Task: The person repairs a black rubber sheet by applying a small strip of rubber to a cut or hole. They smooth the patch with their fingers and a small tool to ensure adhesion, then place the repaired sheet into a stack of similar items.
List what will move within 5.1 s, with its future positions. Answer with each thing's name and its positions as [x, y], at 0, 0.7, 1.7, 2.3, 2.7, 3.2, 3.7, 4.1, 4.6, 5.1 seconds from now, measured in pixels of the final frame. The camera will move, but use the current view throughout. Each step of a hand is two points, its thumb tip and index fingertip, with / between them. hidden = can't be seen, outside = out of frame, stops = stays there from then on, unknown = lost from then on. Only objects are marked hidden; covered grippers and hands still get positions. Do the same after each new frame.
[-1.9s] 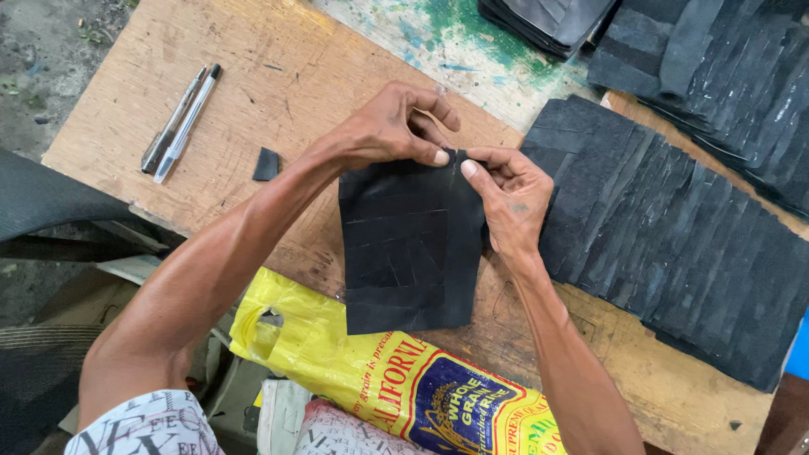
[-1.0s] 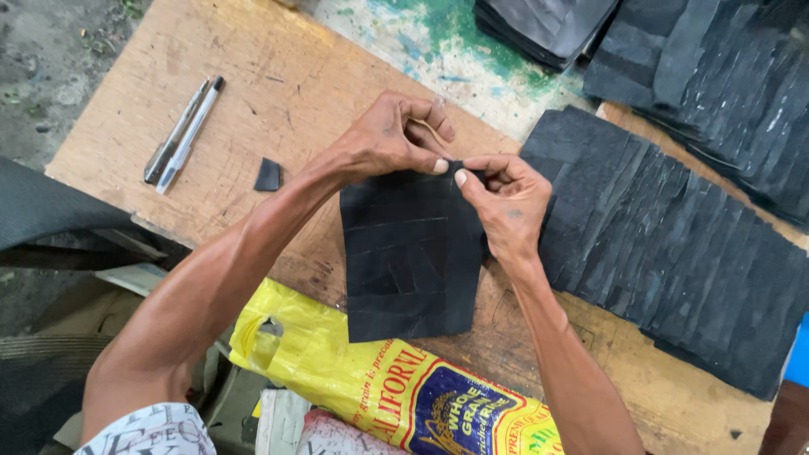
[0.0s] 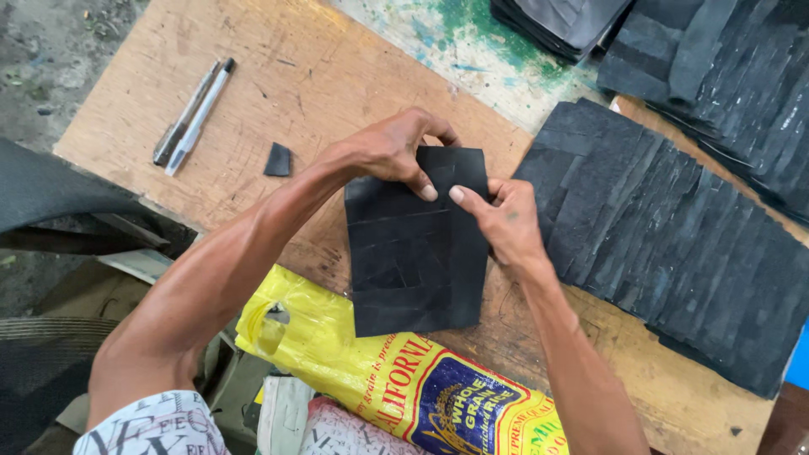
patched black rubber sheet: [416, 244] [396, 211] [409, 217] [431, 201] [425, 206] [425, 198] [419, 202] stops
left hand: [426, 197]/[450, 152] [406, 258]/[412, 224] [295, 179]/[290, 174] [400, 189]/[384, 202] [395, 186]/[378, 202] [387, 219]/[380, 220] [387, 245]/[374, 255] [384, 197]/[378, 202] [387, 184]/[375, 195] [388, 172]/[376, 186]
right hand: [453, 191]/[455, 203] [446, 215]/[472, 156] [460, 213]/[467, 167] [421, 208]/[420, 195] [415, 215]/[413, 199] [416, 207]/[411, 191] [410, 209]/[406, 194] stops

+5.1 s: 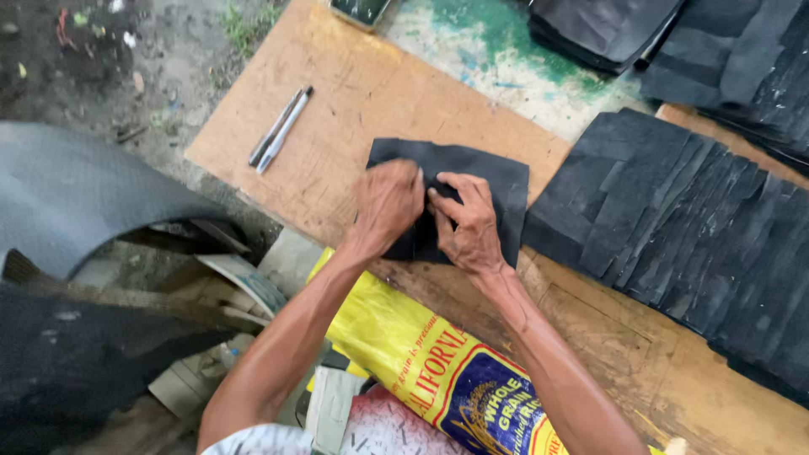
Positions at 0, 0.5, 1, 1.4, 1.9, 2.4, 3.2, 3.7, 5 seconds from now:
left hand: [420, 177]/[410, 190] [416, 195]/[406, 205] [402, 256]/[387, 266] [419, 194]/[408, 206] [413, 173]/[400, 188] [416, 174]/[404, 186] [399, 190]/[383, 204] [381, 202]/[364, 215] [438, 242]/[429, 250]
right hand: [437, 208]/[431, 194] [434, 211]/[429, 195] [435, 207]/[431, 192] [436, 209]/[432, 196] [434, 209]/[429, 193] [432, 212]/[428, 197] [422, 225]/[418, 204] [416, 248]/[412, 199] [463, 271]/[451, 238]

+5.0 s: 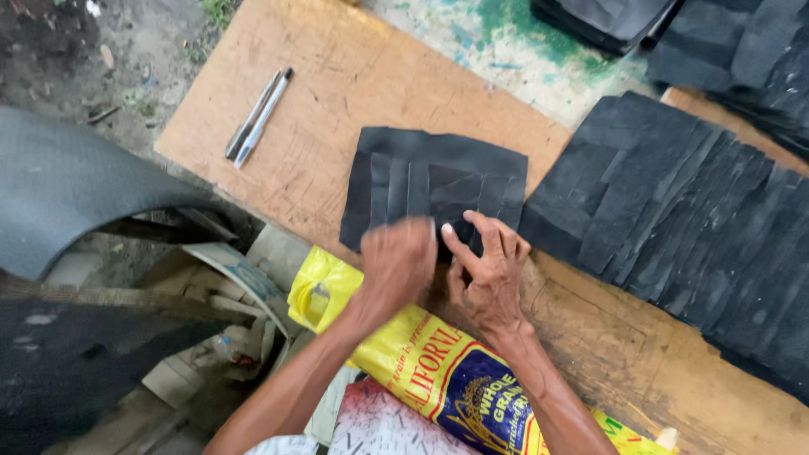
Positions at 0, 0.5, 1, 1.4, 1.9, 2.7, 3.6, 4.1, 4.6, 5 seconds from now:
patched black rubber sheet: [435, 196] [441, 202] [442, 199] [448, 203] [445, 202] [447, 208] [426, 204] [397, 212] stops
left hand: [433, 234]/[424, 243] [410, 232]/[398, 246] [393, 221]/[377, 235] [398, 232]/[381, 247] [387, 221]/[375, 233] [400, 155]/[385, 165] [360, 173]/[340, 192] [437, 131]/[428, 147] [436, 147]/[424, 157] [395, 77]/[391, 88]
right hand: [459, 264]/[446, 230] [434, 249]/[431, 234] [434, 246]/[430, 233] [439, 254]/[425, 231] [435, 256]/[422, 232] [415, 202]/[416, 169] [451, 170]/[455, 134] [445, 205]/[441, 185] stops

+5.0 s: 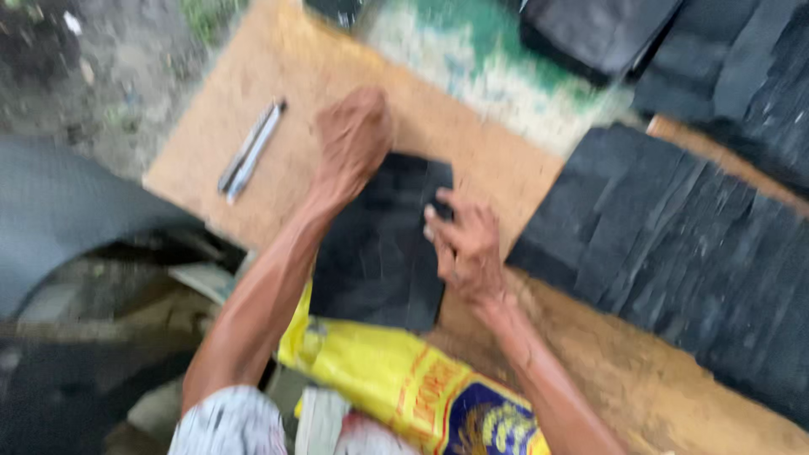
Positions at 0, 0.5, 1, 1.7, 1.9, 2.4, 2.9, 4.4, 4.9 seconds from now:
patched black rubber sheet: [382, 243] [371, 239] [422, 226] outside outside [584, 49] stops
small black rubber piece: hidden hidden [350, 204] [339, 163] [332, 146] [322, 149] stops
patched black rubber sheet: [564, 206] [564, 206] [564, 206] [564, 206] [564, 206] [564, 206] [586, 196] [424, 215] [372, 212]
narrow black rubber strip: [607, 219] [607, 219] [607, 219] [607, 219] [607, 219] [607, 219] [607, 219] [459, 213] [532, 182]
left hand: [380, 109]/[377, 119] [318, 193]/[301, 206] [350, 204]/[347, 209] [328, 167]/[329, 160] [332, 146]/[317, 142] [452, 229]/[458, 213] [575, 300]/[611, 265] [405, 309]/[419, 268] [332, 206]/[319, 172]
right hand: [433, 233]/[427, 215] [451, 241]/[464, 202] [458, 224]/[490, 179] [642, 46]/outside [645, 42]/outside [751, 196]/[740, 202] [650, 283]/[688, 245] [455, 289]/[464, 253] [532, 273]/[528, 251]

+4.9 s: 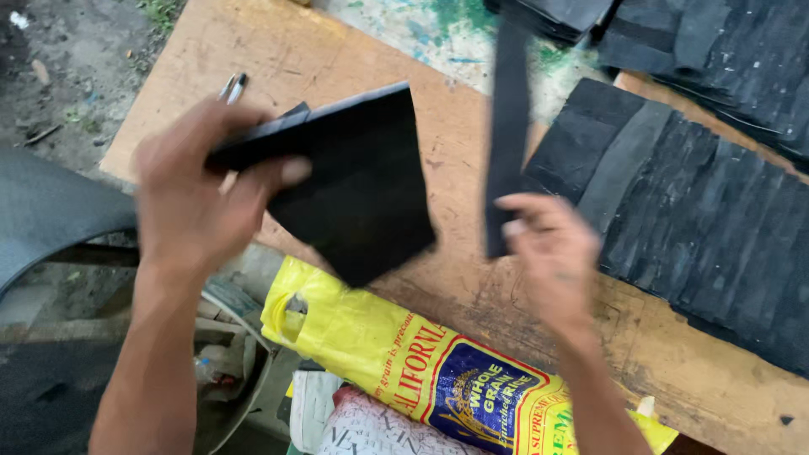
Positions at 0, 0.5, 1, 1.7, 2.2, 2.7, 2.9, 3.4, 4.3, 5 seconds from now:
patched black rubber sheet: [348, 177] [349, 218] [365, 191] [381, 166] [386, 170] stops
narrow black rubber strip: [508, 136] [467, 172] [462, 173] [471, 158] stops
left hand: [305, 169]/[289, 132] [353, 256]/[294, 223] [355, 224]/[358, 197] [378, 232]/[381, 188] [382, 231]/[384, 188] stops
right hand: [511, 228]/[507, 207] [459, 248]/[461, 208] [459, 247]/[457, 212] [462, 228]/[462, 193] [462, 226]/[463, 193] [462, 237]/[462, 203] [462, 232]/[463, 197] [462, 238]/[462, 199] stops

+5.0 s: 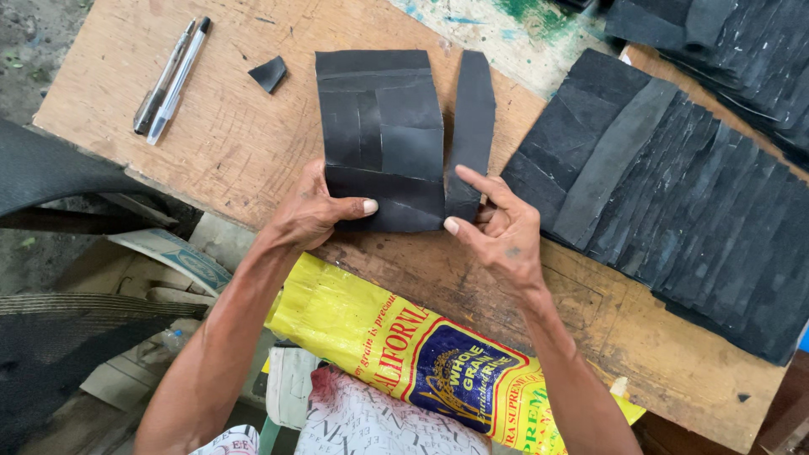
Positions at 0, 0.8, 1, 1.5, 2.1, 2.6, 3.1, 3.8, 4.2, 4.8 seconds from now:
patched black rubber sheet: [382, 142] [386, 152] [386, 146] [386, 146] [369, 157] stops
narrow black rubber strip: [473, 136] [468, 151] [469, 150] [469, 156] [443, 149] [446, 154] [453, 157] [444, 155] stops
left hand: [373, 210]/[377, 164] [374, 196]/[375, 145] [376, 197]/[376, 143] [374, 198]/[368, 145] [329, 197]/[261, 127] [404, 218]/[389, 172] [403, 218]/[386, 170] [406, 205]/[387, 166] [412, 221]/[387, 161] [408, 192]/[390, 162]
right hand: [451, 223]/[460, 175] [453, 221]/[465, 178] [455, 215]/[465, 174] [453, 213]/[464, 178] [440, 221]/[446, 183] [434, 216]/[440, 177] [431, 232]/[443, 183] [436, 217]/[442, 184] [439, 236]/[441, 168] [440, 200]/[444, 168]

